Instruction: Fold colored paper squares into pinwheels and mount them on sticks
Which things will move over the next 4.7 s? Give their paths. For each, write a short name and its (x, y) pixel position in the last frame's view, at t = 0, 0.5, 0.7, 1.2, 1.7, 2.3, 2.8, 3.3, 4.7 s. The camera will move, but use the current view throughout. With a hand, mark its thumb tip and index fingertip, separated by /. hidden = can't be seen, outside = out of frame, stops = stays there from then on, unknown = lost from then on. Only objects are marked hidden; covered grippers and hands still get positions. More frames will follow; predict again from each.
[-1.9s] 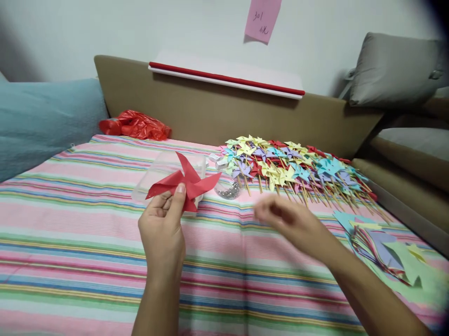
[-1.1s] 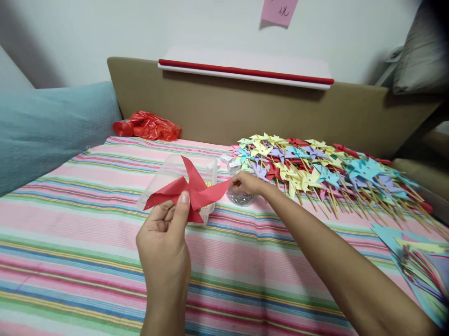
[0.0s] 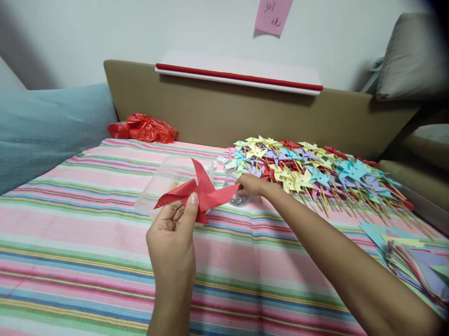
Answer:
red paper pinwheel: (200, 194) (198, 194) (197, 194) (197, 194) (197, 193) (273, 212) (322, 236) (335, 242) (331, 242)
small metal pin: hidden hidden hidden hidden hidden (356, 235) (348, 251) (349, 251) hidden
left hand: (196, 197)/(193, 206) (196, 197)/(192, 206) (194, 197)/(191, 205) (192, 197)/(189, 206) (193, 197)/(191, 201) (277, 219)/(266, 222) (325, 238)/(314, 249) (331, 244)/(316, 258) (328, 249)/(321, 243)
right hand: (235, 195)/(236, 192) (236, 196)/(237, 193) (235, 196)/(236, 193) (232, 194)/(233, 191) (234, 187)/(234, 181) (356, 244)/(356, 232) (345, 253)/(357, 256) (347, 254)/(357, 254) (339, 249)/(335, 215)

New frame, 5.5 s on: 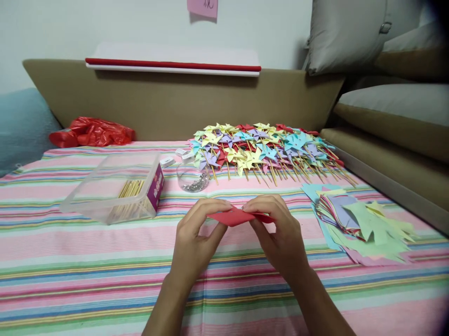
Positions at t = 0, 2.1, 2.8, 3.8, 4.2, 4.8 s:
red paper pinwheel: (239, 217) (253, 197) (255, 223) (235, 235) (234, 234) (238, 231)
thin wooden stick: hidden (141, 144) (234, 217) (225, 218) (227, 219) (230, 217)
left hand: (227, 218)/(232, 210) (154, 172)/(152, 176) (229, 243)/(236, 244) (219, 244)/(232, 248) (220, 244)/(228, 260) (223, 243)/(227, 264)
right hand: (251, 215)/(245, 214) (256, 195)/(248, 194) (257, 222)/(255, 222) (241, 232)/(237, 229) (244, 229)/(237, 230) (244, 229)/(240, 229)

